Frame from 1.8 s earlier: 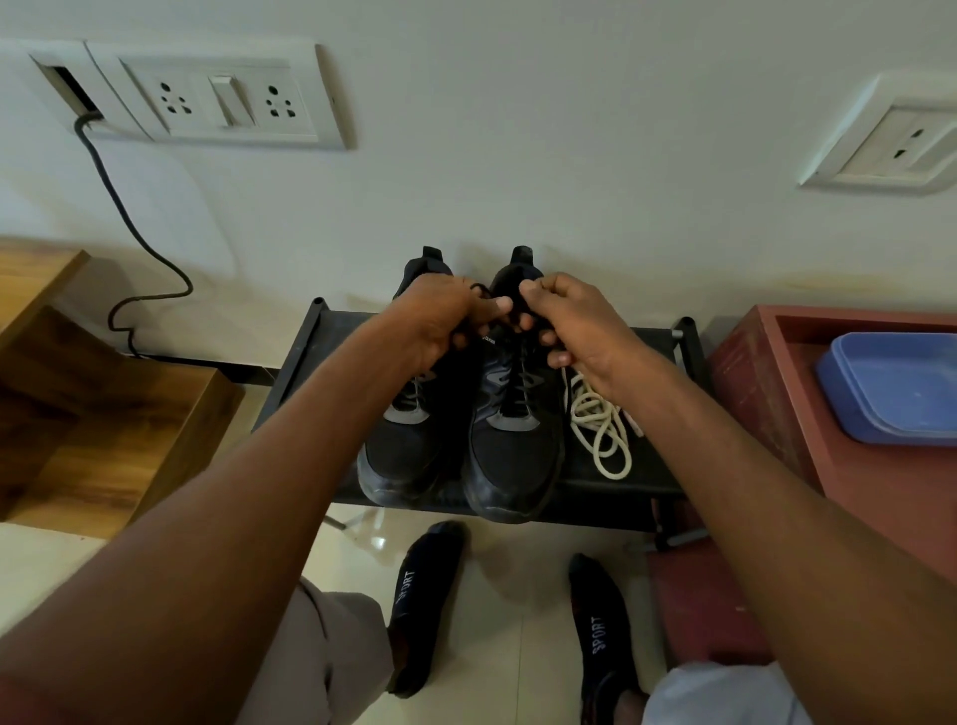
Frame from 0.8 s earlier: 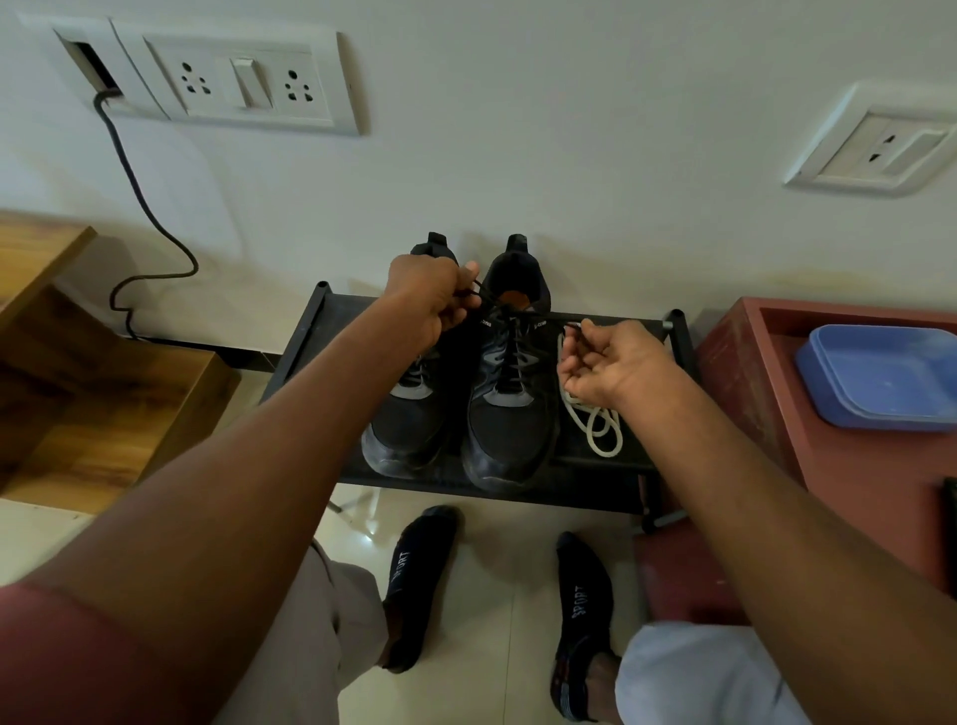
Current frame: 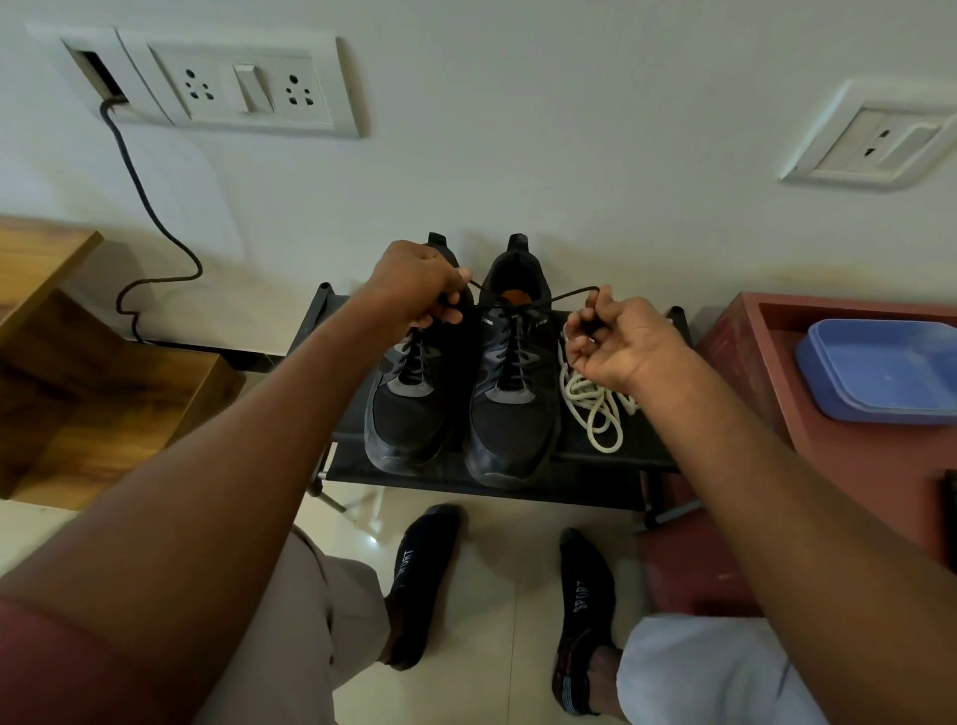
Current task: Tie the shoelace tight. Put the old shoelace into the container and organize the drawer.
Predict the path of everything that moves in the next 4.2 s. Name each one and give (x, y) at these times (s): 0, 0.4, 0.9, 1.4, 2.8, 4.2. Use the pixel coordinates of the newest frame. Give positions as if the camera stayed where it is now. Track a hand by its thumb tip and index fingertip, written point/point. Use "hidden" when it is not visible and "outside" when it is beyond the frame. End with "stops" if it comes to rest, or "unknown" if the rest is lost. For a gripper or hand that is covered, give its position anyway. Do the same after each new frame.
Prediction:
left hand: (467, 280)/(456, 289) (477, 299)/(462, 312) (488, 316)/(469, 325) (456, 314)/(458, 321) (461, 311)/(458, 302) (569, 328)/(556, 318)
right hand: (591, 294)/(587, 296) (588, 308)/(578, 316) (562, 308)/(571, 319) (569, 308)/(567, 320) (545, 346)/(553, 362) (654, 347)/(648, 349)

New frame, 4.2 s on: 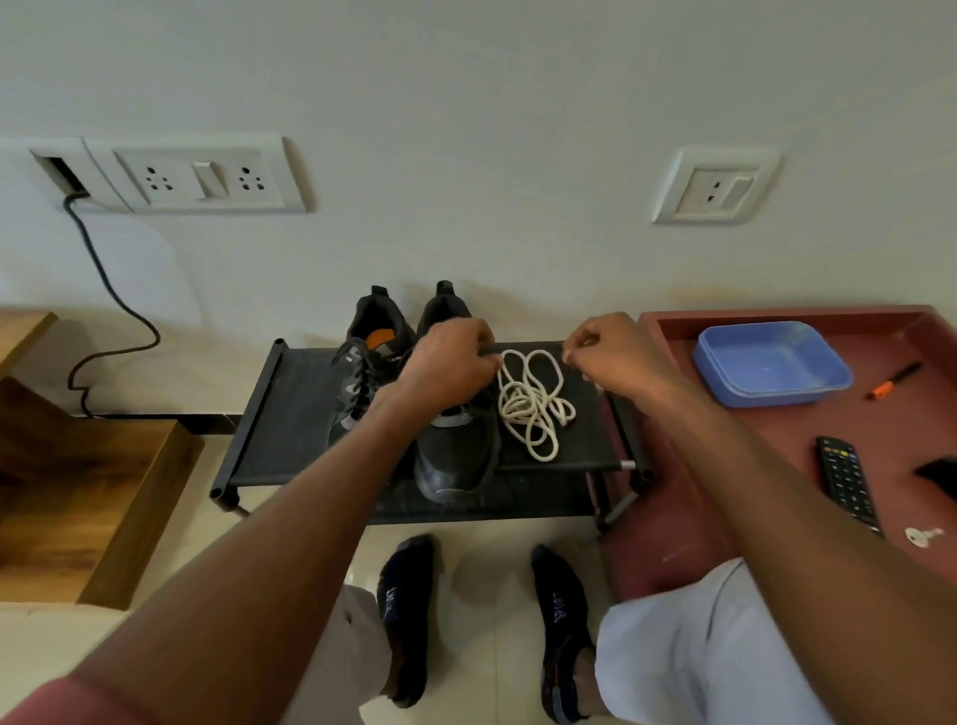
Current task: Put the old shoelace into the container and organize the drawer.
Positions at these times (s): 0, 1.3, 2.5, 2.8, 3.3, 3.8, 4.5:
white shoelace: (535, 401) (586, 268) (545, 280) (528, 281) (502, 281) (469, 273) (472, 271)
left hand: (501, 355)/(491, 348) (519, 286)/(519, 323) (522, 269)/(518, 307) (510, 252)/(511, 285) (499, 260)/(511, 307) (463, 239)/(494, 254) (461, 236)/(489, 226)
right hand: (574, 363)/(569, 366) (643, 254)/(643, 244) (573, 288)/(565, 279) (529, 297)/(523, 323) (528, 253)/(516, 288) (485, 304)/(484, 338) (492, 306)/(491, 342)

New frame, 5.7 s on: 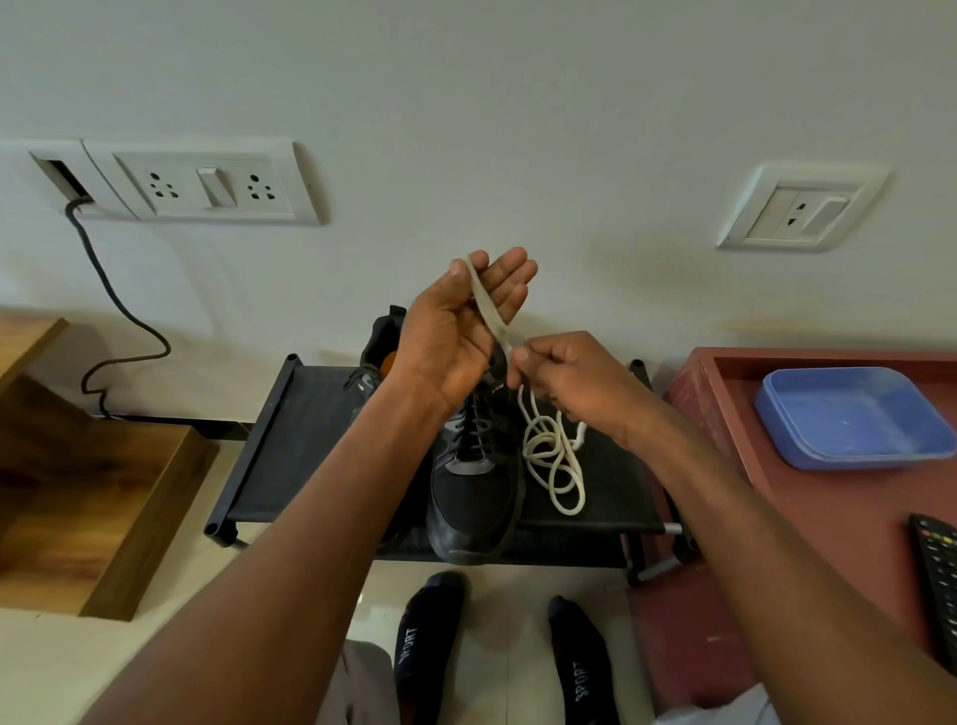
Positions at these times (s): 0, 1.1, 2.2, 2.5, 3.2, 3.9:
white shoelace: (490, 309) (519, 345) (581, 330) (719, 359) (824, 431) (821, 430)
left hand: (472, 267)/(500, 265) (520, 298)/(536, 359) (552, 282)/(592, 324) (700, 318)/(722, 342) (788, 404)/(790, 417) (538, 415)/(542, 416)
right hand: (520, 350)/(515, 388) (554, 306)/(549, 340) (604, 310)/(588, 313) (753, 350)/(738, 358) (832, 417)/(864, 423) (610, 425)/(603, 432)

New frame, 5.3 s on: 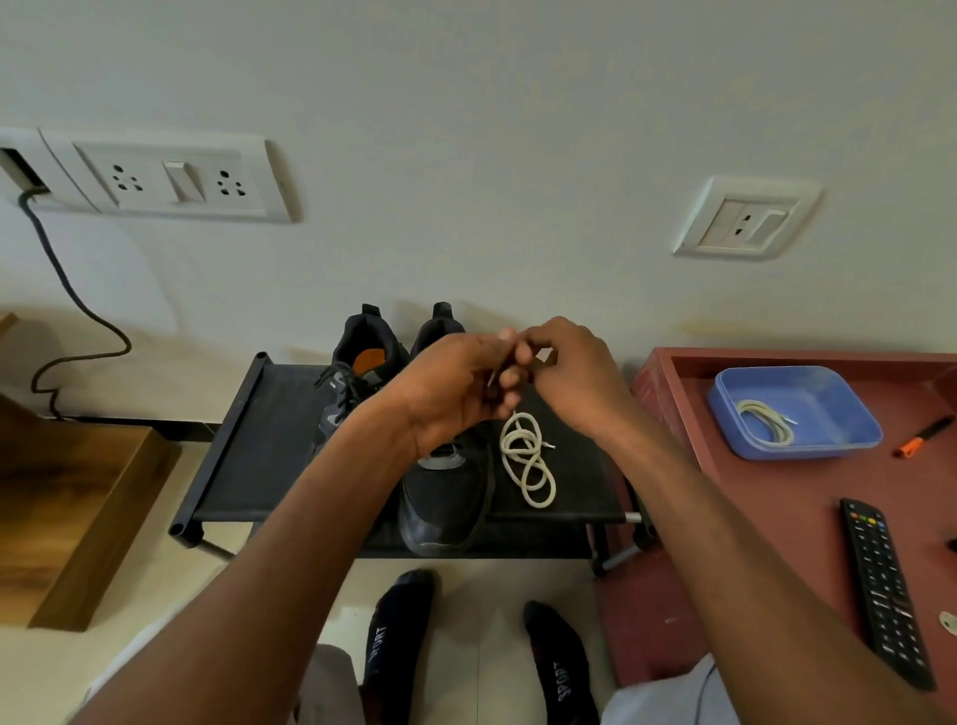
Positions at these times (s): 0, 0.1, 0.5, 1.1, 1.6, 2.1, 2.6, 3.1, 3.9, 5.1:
white shoelace: (526, 445) (523, 437) (499, 434) (455, 337) (505, 355) (454, 341) (435, 334) (464, 339) (488, 367) (794, 380)
left hand: (506, 327)/(524, 355) (473, 294)/(493, 311) (454, 304)/(473, 350) (418, 276)/(451, 280) (485, 316)/(497, 347) (439, 311)/(468, 341) (402, 269)/(442, 287) (445, 282)/(461, 312) (472, 318)/(456, 353) (768, 338)/(771, 373)
right hand: (529, 359)/(501, 353) (515, 352)/(494, 356) (475, 318)/(463, 357) (466, 367)/(457, 400) (515, 305)/(507, 334) (470, 327)/(467, 369) (451, 380)/(450, 419) (481, 349)/(476, 385) (481, 325)/(489, 328) (827, 378)/(843, 371)

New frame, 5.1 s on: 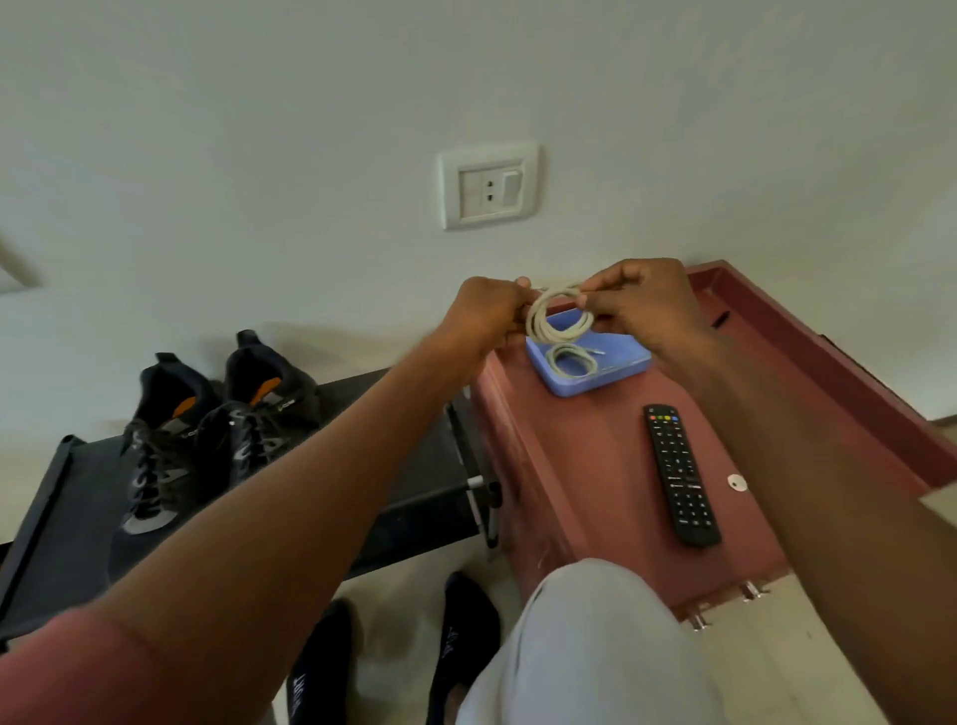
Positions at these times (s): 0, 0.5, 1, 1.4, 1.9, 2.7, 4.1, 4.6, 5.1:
white shoelace: (558, 315) (571, 356) stops
red wooden drawer: (745, 586) (745, 586) (745, 586) (745, 586) (747, 607) (842, 658) (856, 695) stops
black remote control: (680, 474) (680, 474) (680, 474) (680, 474) (680, 474) (680, 474) (695, 477) (749, 676) (782, 709)
left hand: (525, 284)/(536, 315) (539, 328)/(536, 338) (553, 365)/(554, 349) (651, 466)/(631, 413) (726, 703)/(669, 551) outside/(750, 636) (656, 569)/(630, 498) (666, 572)/(641, 502) (677, 587)/(641, 507)
right hand: (581, 306)/(587, 296) (594, 341)/(583, 348) (627, 341)/(611, 343) (716, 420)/(701, 417) (773, 616)/(770, 597) outside/(836, 643) (712, 530)/(714, 485) (771, 673)/(746, 643) (757, 641)/(753, 629)

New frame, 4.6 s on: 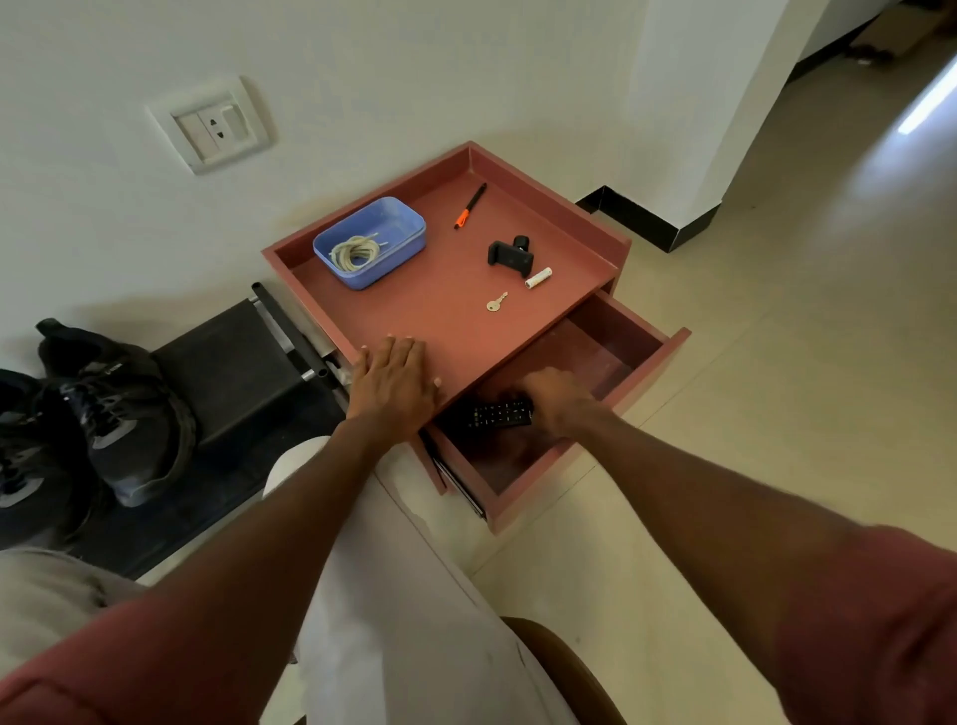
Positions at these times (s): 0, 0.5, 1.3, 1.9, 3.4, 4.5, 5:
small white battery: (538, 277) (538, 277) (537, 291) (565, 382) (565, 411) stops
silver key: (496, 302) (496, 302) (496, 302) (496, 302) (545, 321) (570, 370) (570, 370)
black phone holder clamp: (511, 256) (511, 256) (511, 256) (511, 256) (511, 256) (510, 254) (553, 291)
left hand: (435, 375)/(417, 340) (445, 382)/(420, 343) (497, 386)/(466, 324) (496, 402)/(467, 325) (494, 405)/(465, 325) (518, 365)/(478, 306) (508, 346)/(479, 307)
right hand: (529, 415)/(516, 405) (524, 402)/(524, 397) (543, 304)/(544, 290) (575, 379)/(578, 361) (555, 326)/(563, 333) (515, 265)/(523, 240) (556, 308)/(557, 282)

